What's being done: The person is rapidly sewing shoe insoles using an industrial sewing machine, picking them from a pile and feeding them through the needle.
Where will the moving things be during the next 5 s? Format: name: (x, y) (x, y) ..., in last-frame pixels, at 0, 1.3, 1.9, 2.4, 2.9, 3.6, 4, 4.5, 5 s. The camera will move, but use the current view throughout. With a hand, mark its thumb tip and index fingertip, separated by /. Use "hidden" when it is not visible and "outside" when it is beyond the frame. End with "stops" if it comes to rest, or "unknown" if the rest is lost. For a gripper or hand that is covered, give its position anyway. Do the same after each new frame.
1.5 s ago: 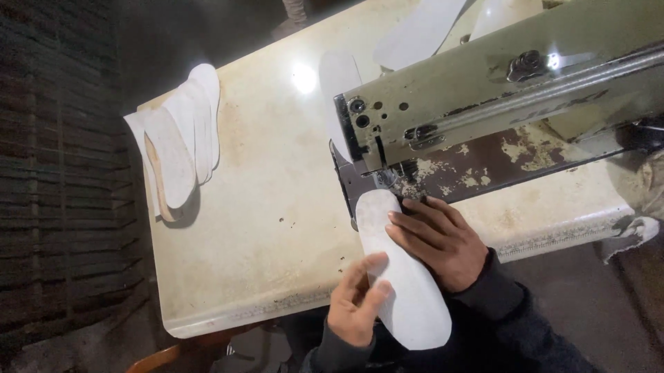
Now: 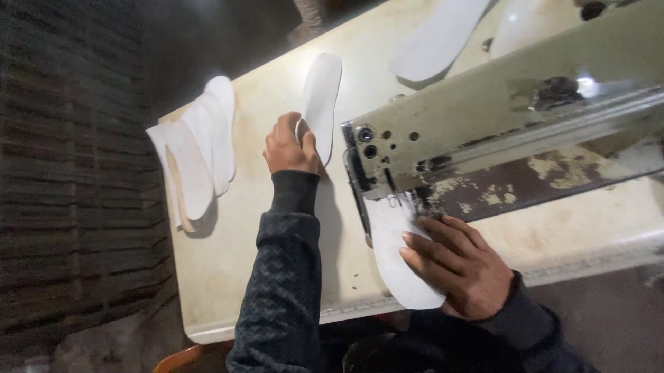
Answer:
white insole: (321, 107) (191, 159) stops
white insole: (399, 238) (368, 190) (364, 184) (354, 174) (357, 142) stops
white insole: hidden hidden hidden hidden (190, 354) (419, 311) (415, 299) (420, 274) (408, 257)
left hand: (307, 135)/(299, 121) (236, 356)/(221, 347) (318, 317)/(304, 314) unknown
right hand: (433, 282)/(405, 251) (440, 247)/(422, 227) (429, 251)/(426, 230) (422, 257)/(411, 234) (422, 258)/(413, 235) (429, 260)/(410, 251) (418, 276)/(408, 247) (429, 284)/(413, 251) (415, 261)/(406, 249)

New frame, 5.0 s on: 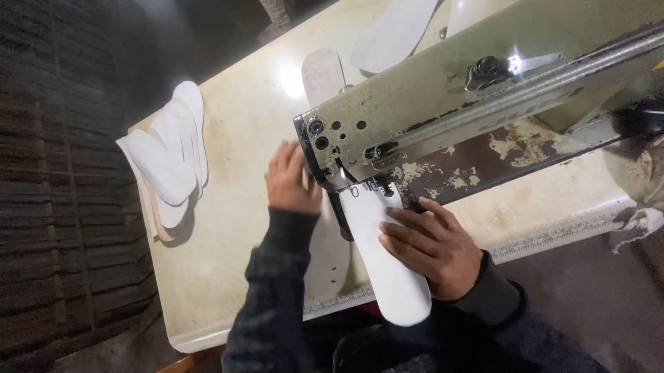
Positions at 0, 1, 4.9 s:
white insole: (325, 88) (262, 206) (157, 177)
white insole: (382, 249) (366, 228) (317, 109)
left hand: (312, 173)/(311, 147) (267, 225)/(257, 210) unknown
right hand: (389, 252)/(379, 242) (394, 273)/(385, 239) (396, 239)/(387, 219)

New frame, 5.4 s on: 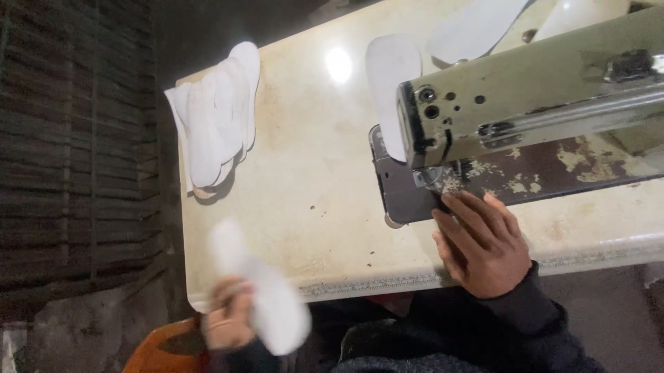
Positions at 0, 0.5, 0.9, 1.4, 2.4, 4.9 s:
white insole: (390, 97) (390, 97) (390, 97) (390, 97) (320, 133) (214, 114)
white insole: (259, 288) (435, 268) (451, 250) (468, 230) (451, 200) (392, 137)
left hand: (243, 298)/(235, 282) (407, 271)/(408, 252) (413, 271)/(413, 248) (394, 235)/(397, 216) (313, 165)/(298, 146) (185, 356)/(188, 350)
right hand: (437, 239)/(435, 214) (433, 259)/(423, 232) (435, 252)/(436, 218) (429, 274)/(434, 235) (437, 267)/(426, 235) (434, 237)/(428, 219)

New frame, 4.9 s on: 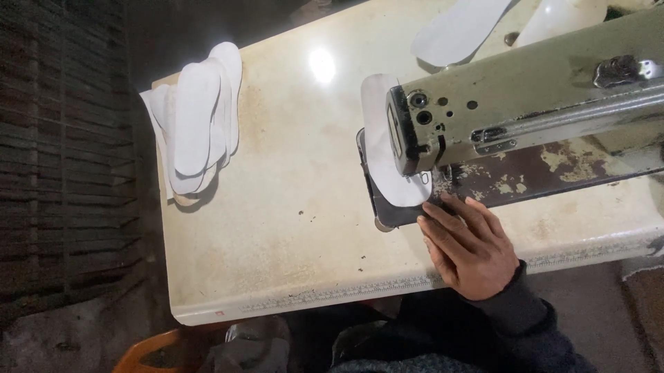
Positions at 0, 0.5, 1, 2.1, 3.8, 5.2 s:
white insole: (386, 142) (380, 119) (380, 119) (380, 119) (187, 112) (189, 123)
white insole: hidden (174, 369) (391, 275) (460, 224) (422, 185) (368, 119)
left hand: (170, 370)/(172, 363) (148, 356)/(155, 350) (373, 296)/(345, 250) (399, 243)/(391, 213) (173, 139)/(176, 133) unknown
right hand: (426, 239)/(419, 221) (425, 240)/(419, 221) (424, 245)/(422, 218) (427, 248)/(416, 229) (426, 258)/(417, 229) (433, 239)/(428, 217)

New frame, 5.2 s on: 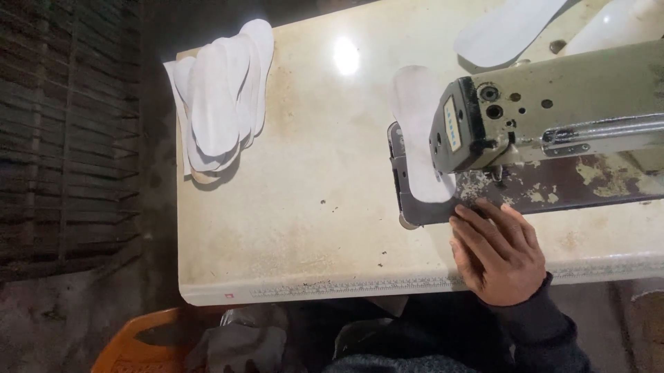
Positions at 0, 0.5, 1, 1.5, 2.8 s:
white insole: hidden hidden (150, 327) (452, 293) (462, 231)
right hand: (454, 243)/(453, 221) (449, 246)/(448, 223) (446, 247)/(446, 222) (447, 260)/(446, 233) (437, 266)/(446, 231)

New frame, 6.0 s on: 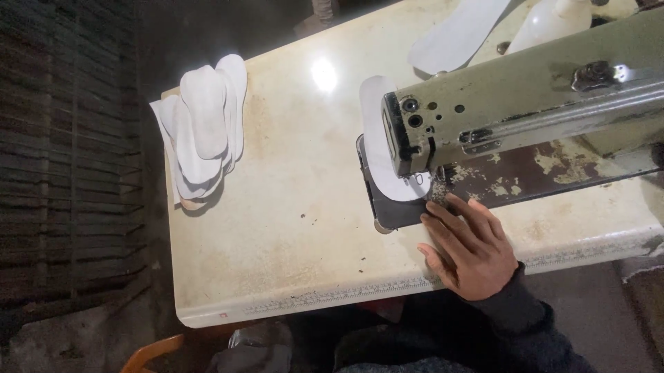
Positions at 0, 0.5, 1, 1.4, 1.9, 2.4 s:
white insole: (381, 140) (381, 140) (381, 140) (381, 140) (381, 140) (347, 92)
white insole: hidden (347, 286) (416, 277) (420, 255) (410, 235) (402, 231)
right hand: (422, 245)/(421, 220) (419, 246)/(419, 219) (426, 256)/(427, 225) (432, 253)/(428, 230) (416, 271)/(421, 223) (421, 266)/(404, 240)

